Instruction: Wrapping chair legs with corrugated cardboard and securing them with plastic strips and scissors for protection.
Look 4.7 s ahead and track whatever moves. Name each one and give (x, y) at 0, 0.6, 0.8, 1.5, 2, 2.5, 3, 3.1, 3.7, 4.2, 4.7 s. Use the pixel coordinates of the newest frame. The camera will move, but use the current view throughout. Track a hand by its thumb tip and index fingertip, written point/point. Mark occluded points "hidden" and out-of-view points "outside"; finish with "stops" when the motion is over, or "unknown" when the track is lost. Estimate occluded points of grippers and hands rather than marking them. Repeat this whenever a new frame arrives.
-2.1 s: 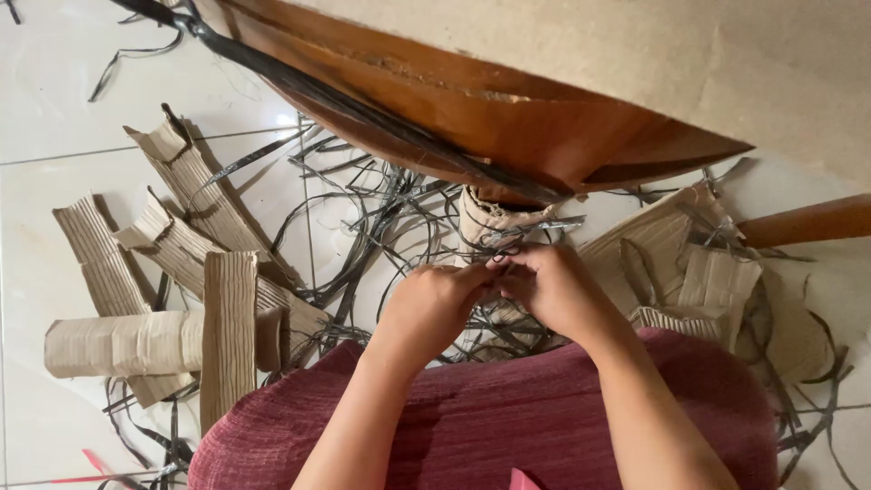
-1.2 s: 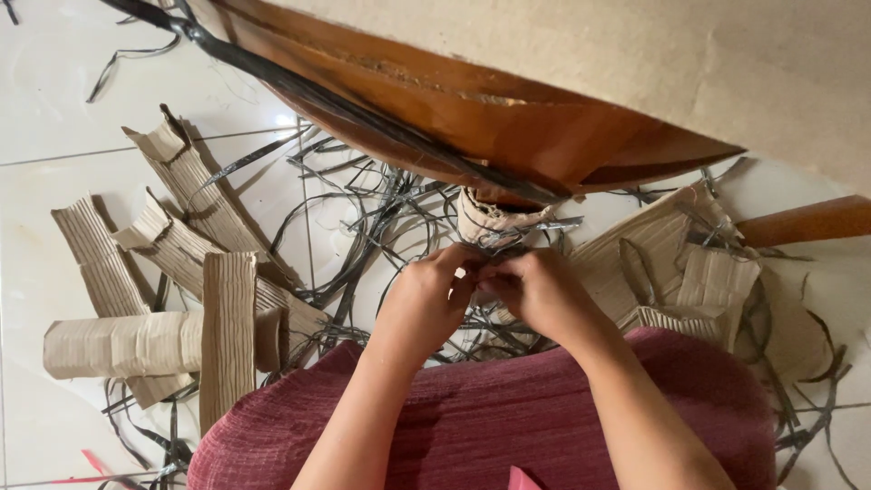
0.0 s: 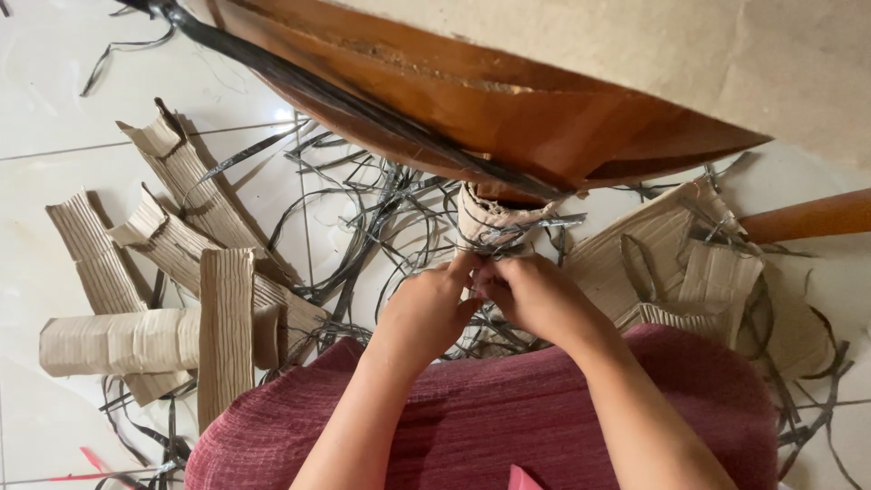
left hand: (472, 307)/(471, 270) (478, 318)/(472, 276) (479, 318)/(475, 274) (464, 294)/(469, 283) (453, 287)/(458, 283) (474, 274)/(474, 282) (483, 280)/(479, 276) (482, 281)/(479, 277) (480, 283)/(478, 276) (479, 281)/(480, 271) (481, 270)/(481, 263)
right hand: (489, 289)/(483, 293) (491, 299)/(489, 301) (487, 302)/(490, 303) (479, 303)/(485, 309) (491, 298)/(487, 306) (487, 300)/(486, 311) (480, 264)/(496, 282) (481, 258)/(497, 286) (512, 261)/(509, 277) (504, 265)/(518, 258) (514, 255)/(517, 253)

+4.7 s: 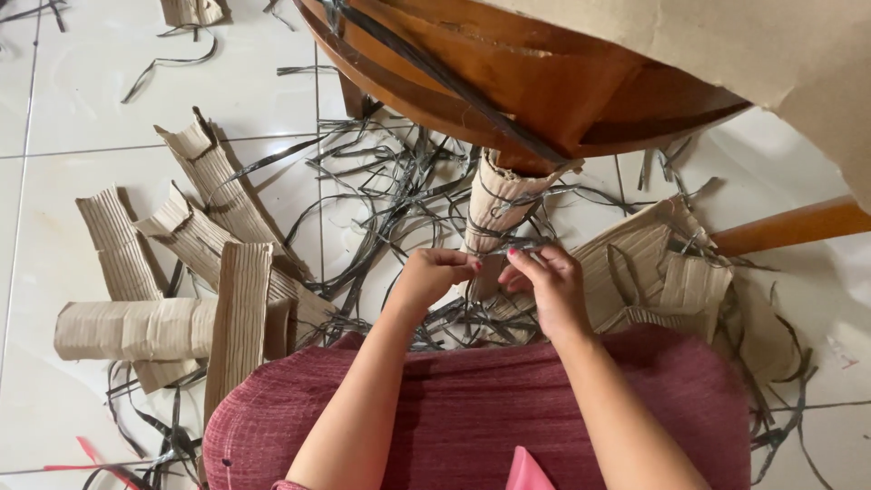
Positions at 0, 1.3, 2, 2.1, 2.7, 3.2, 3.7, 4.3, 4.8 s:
black plastic tying strip: (501, 249) (496, 248) (496, 257) (496, 256) (490, 251) (488, 247) (484, 250) (482, 248) (489, 262)
left hand: (480, 268)/(480, 263) (490, 265)/(488, 257) (488, 267)/(487, 260) (484, 262)/(482, 256) (481, 269)/(478, 252) (482, 264)/(471, 247) (478, 272)/(463, 251) (457, 266)/(446, 250) (498, 377)/(482, 362)
right hand: (511, 251)/(513, 251) (497, 256)/(499, 255) (503, 268)/(500, 254) (502, 270)/(500, 256) (491, 272)/(488, 267) (497, 268)/(491, 259) (491, 278)/(484, 258) (505, 259)/(500, 250) (494, 346)/(488, 347)

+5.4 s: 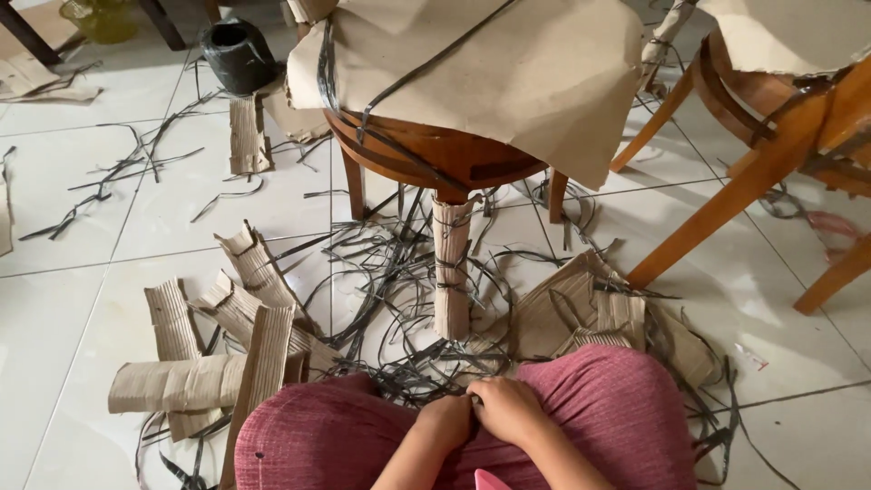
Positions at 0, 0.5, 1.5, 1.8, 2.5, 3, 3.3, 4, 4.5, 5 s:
black plastic tying strip: (453, 284) (453, 284) (453, 284) (453, 284) (453, 284) (456, 287) (460, 301) (458, 305) (465, 304) (458, 300)
left hand: (466, 414)/(468, 405) (459, 416)/(441, 409) (463, 393)/(457, 383) (468, 362)/(457, 324) (438, 370)/(430, 368) (431, 282)/(434, 251) (435, 316)/(435, 312) (459, 315)/(456, 321) (451, 342)/(457, 344) (452, 313)/(452, 314)
right hand: (475, 403)/(467, 397) (518, 350)/(523, 357) (479, 353)/(487, 346) (476, 346)/(486, 340) (527, 269)/(525, 267) (479, 281)/(480, 287) (477, 296)/(479, 301) (466, 322)/(468, 333) (465, 316)/(457, 318) (457, 334)/(472, 340)

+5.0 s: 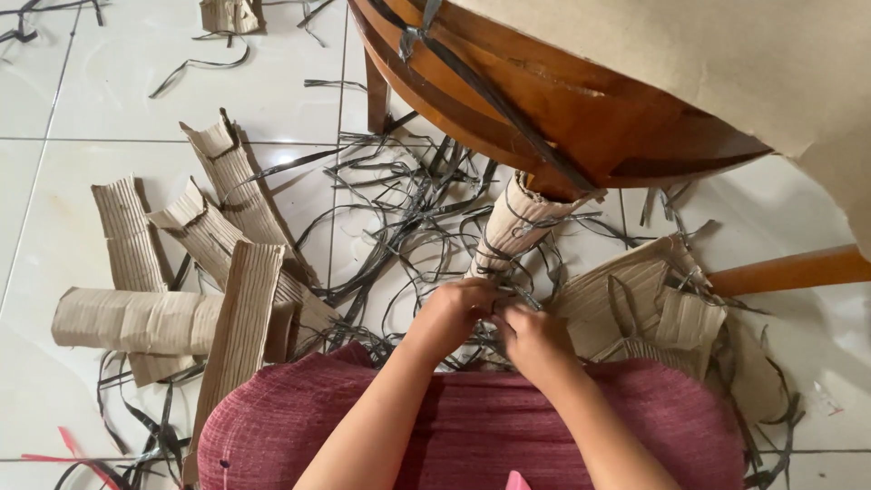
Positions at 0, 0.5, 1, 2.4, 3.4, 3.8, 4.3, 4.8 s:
left hand: (491, 311)/(491, 313) (483, 311)/(487, 318) (473, 286)/(476, 281) (477, 290)/(478, 287) (479, 293)/(478, 289) (478, 293)/(475, 289) (481, 297)/(479, 290) (473, 296)/(475, 296)
right hand: (489, 325)/(506, 334) (497, 306)/(489, 305) (493, 311)/(485, 306) (498, 309)/(496, 299) (485, 303)/(482, 313) (493, 290)/(493, 286) (486, 293)/(491, 289) (479, 292)/(482, 297)

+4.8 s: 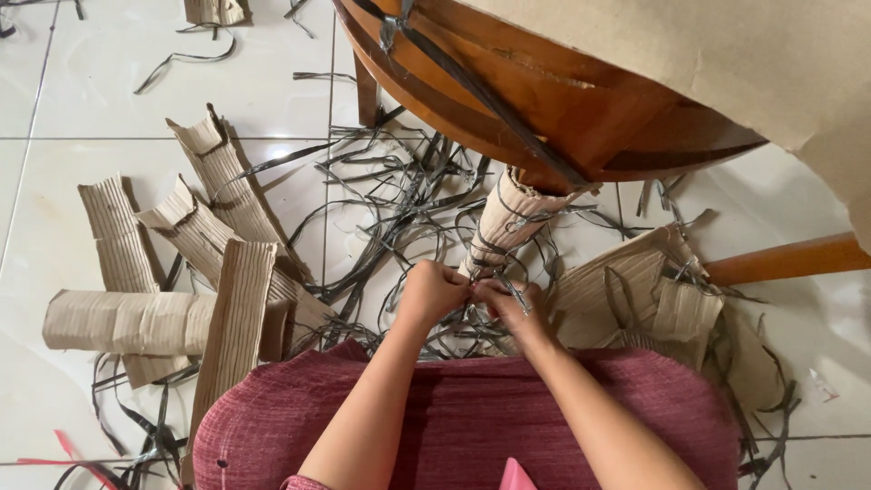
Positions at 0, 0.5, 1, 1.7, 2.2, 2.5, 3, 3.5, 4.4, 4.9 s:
right hand: (473, 288)/(476, 292) (472, 290)/(477, 287) (473, 302)/(474, 312) (466, 297)/(474, 304) (468, 286)/(476, 298) (466, 289)/(477, 300) (470, 284)/(480, 295) (472, 290)/(479, 298) (474, 292)/(475, 302) (473, 289)/(481, 294)

